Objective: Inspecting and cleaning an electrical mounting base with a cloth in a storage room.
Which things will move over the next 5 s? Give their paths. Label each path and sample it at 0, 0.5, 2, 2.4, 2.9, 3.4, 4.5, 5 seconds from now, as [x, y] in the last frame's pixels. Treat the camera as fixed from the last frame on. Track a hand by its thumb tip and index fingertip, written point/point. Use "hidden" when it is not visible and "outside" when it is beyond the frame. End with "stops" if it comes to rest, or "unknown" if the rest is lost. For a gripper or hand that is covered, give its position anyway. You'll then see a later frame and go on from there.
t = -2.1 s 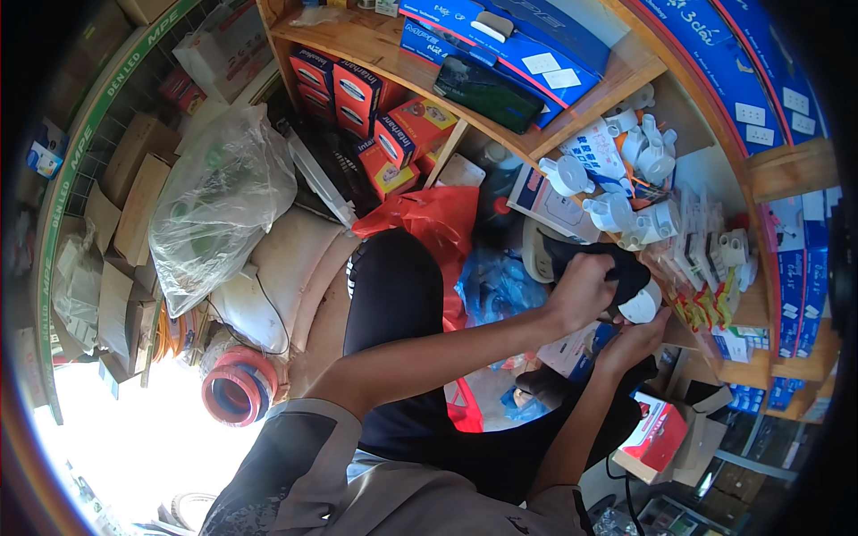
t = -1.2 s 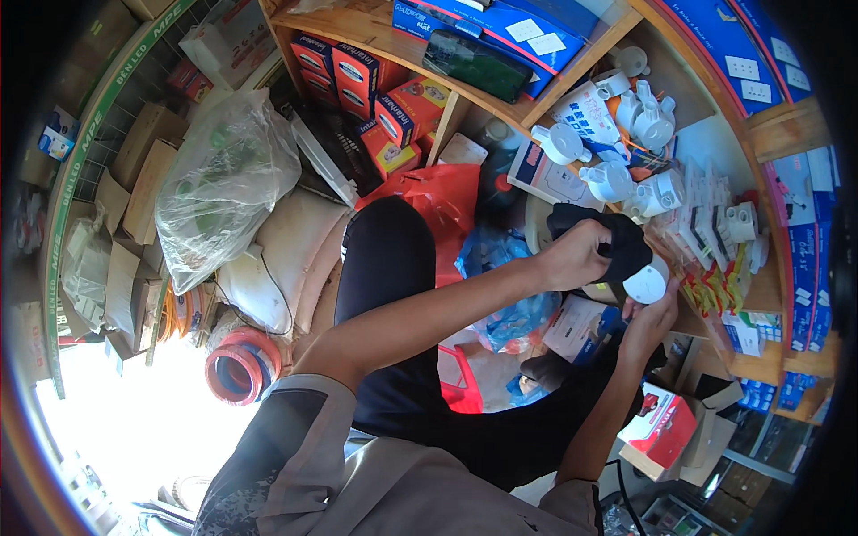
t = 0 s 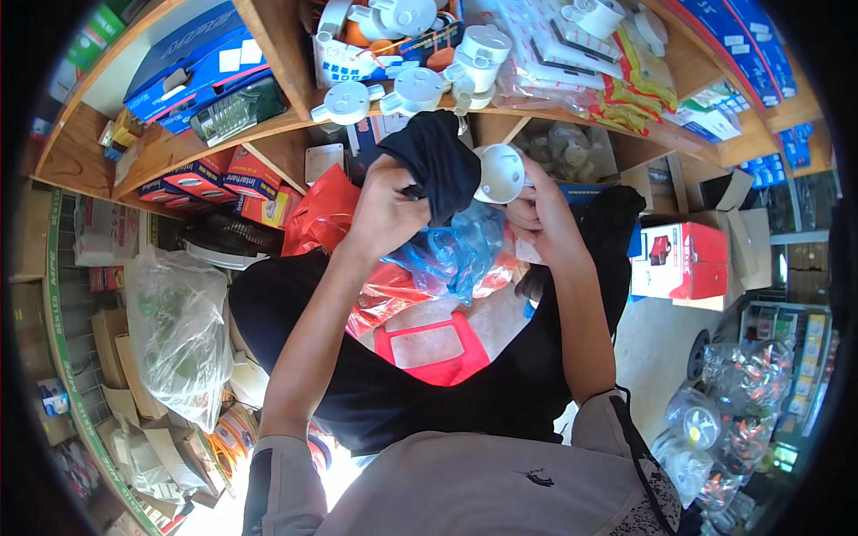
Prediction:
black cloth: [437, 158] [425, 175] [459, 134] [423, 157] [424, 132] [378, 146] [356, 161] [377, 177]
round white electrical mounting base: [497, 173] [515, 161] hidden hidden [452, 150] [403, 136] [379, 144] [399, 160]
round white electrical mounting base: [417, 87] [417, 87] [417, 87] [417, 87] [417, 87] [417, 87] [404, 102] outside
left hand: [453, 189]/[449, 170] [442, 176]/[439, 163] [476, 196]/[468, 179] [430, 135]/[439, 134] [439, 126]/[438, 111] [363, 98]/[402, 101] [343, 115]/[368, 102] [366, 127]/[401, 131]
right hand: [524, 155]/[537, 197] [559, 150]/[534, 197] [541, 141]/[528, 124] [454, 177]/[460, 131] [480, 117]/[453, 99] [424, 107]/[452, 97] [412, 114]/[433, 87] outside

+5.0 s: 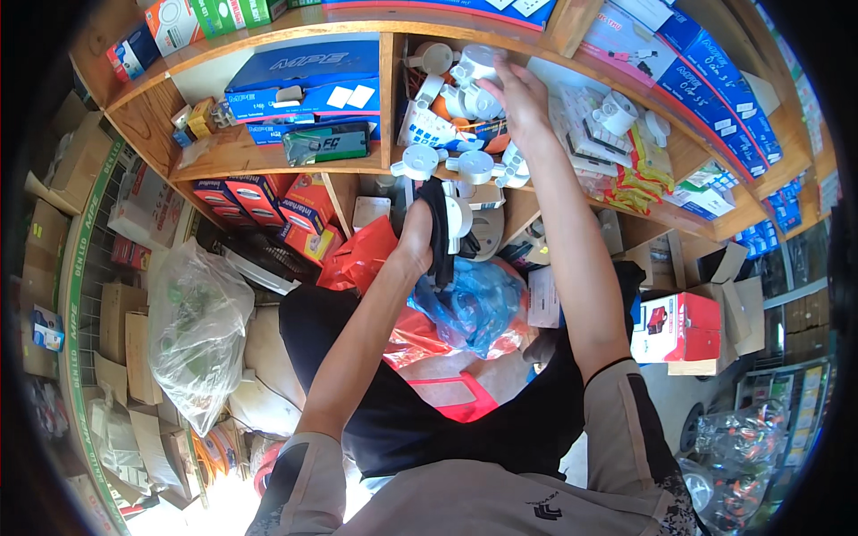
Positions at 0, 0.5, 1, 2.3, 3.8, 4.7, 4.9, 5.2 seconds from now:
black cloth: [437, 228] [466, 228] [464, 242] [492, 253] [487, 230] [488, 230] [499, 236] [486, 285]
round white electrical mounting base: [457, 217] [496, 231] [513, 229] [479, 214] hidden [472, 221] [483, 235] [478, 234]
left hand: [436, 185]/[462, 194] [466, 210]/[483, 212] [476, 212]/[480, 200] [461, 183]/[482, 192] [470, 204]/[485, 216] [468, 189]/[490, 194] [481, 196]/[502, 207] [482, 206]/[492, 226]
right hand: [499, 56]/[507, 62] [489, 246]/[499, 207] [527, 236]/[529, 203] [527, 256]/[515, 235] [492, 258]/[487, 236] [494, 263]/[497, 229] [507, 248]/[510, 229] [492, 264]/[491, 255]

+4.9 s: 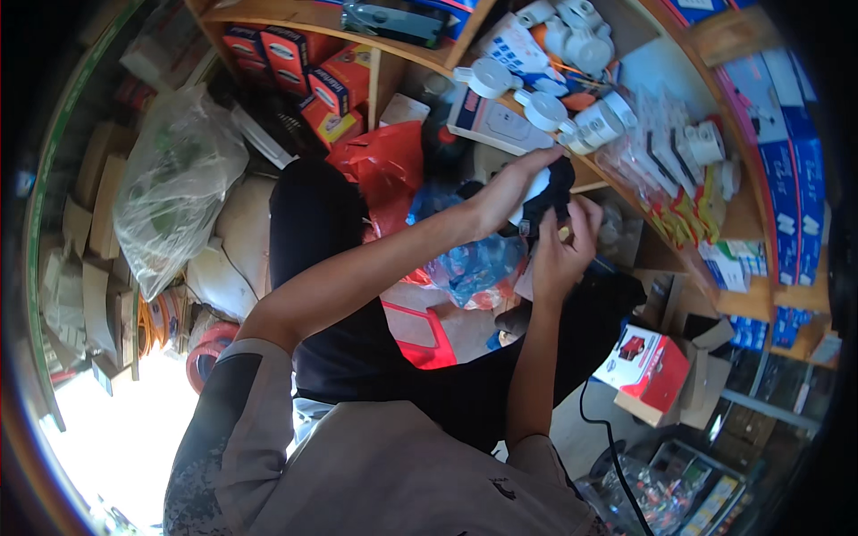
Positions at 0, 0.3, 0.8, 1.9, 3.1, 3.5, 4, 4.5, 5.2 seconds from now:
black cloth: [550, 194] [515, 239] [593, 231] [502, 227] [549, 227] [519, 250] [549, 228] [535, 237] [538, 217]
round white electrical mounting base: [535, 185] [531, 181] [525, 175] [508, 144] [571, 175] [567, 207] [542, 187] [545, 181] [525, 191]
left hand: [552, 144]/[567, 166] [548, 155]/[545, 181] [526, 117]/[564, 169] [511, 94]/[541, 134] [576, 188]/[576, 161] [582, 194]/[577, 183] [553, 164]/[557, 167] [568, 186]/[558, 170] [556, 152]/[559, 185]
right hand: [551, 211]/[564, 193] [529, 220]/[533, 210] [618, 241]/[621, 219] [522, 238]/[533, 217] [548, 213]/[554, 205] [575, 228]/[565, 207] [576, 222]/[557, 201] [548, 214]/[550, 197] [548, 211]/[545, 193]

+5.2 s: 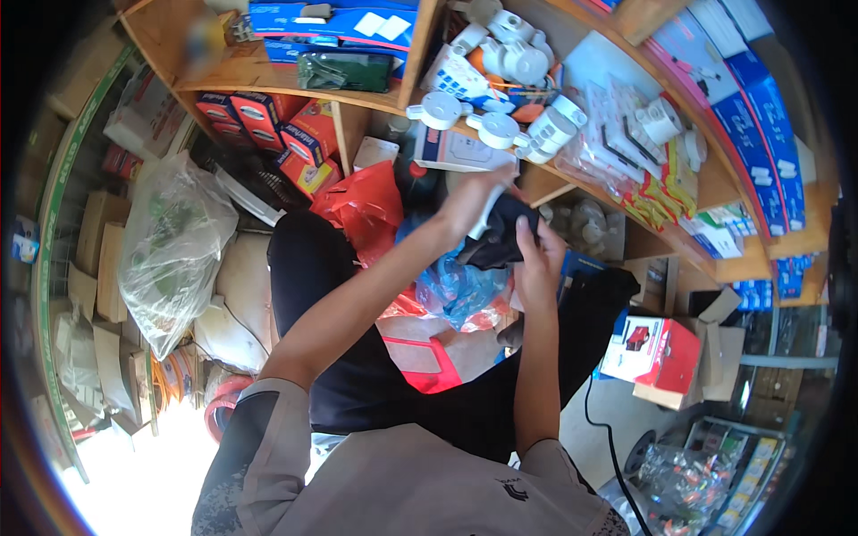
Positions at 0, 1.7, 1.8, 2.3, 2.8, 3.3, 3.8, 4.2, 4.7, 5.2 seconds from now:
black cloth: [504, 230] [536, 219] [536, 213] [520, 232] [527, 205] [507, 224] [529, 220] [530, 240] [555, 243] [506, 233]
round white electrical mounting base: [488, 209] [495, 187] [497, 191] [500, 205] [496, 203] [492, 202] [497, 218] [506, 226] [524, 255] hidden
left hand: [509, 166]/[519, 197] [481, 131]/[528, 161] [489, 136]/[535, 167] [510, 168]/[534, 186] [501, 167]/[520, 185] [478, 160]/[497, 173] [495, 172]/[513, 184] [505, 178]/[517, 190] [534, 212]/[525, 231] [513, 173]/[503, 194]
right hand: [512, 223]/[507, 207] [533, 224]/[534, 207] [530, 223]/[536, 204] [500, 223]/[512, 212] [516, 216]/[530, 207] [504, 217]/[516, 217] [531, 207]/[540, 211] [545, 217]/[547, 222] [572, 232]/[573, 224] [505, 233]/[512, 209]

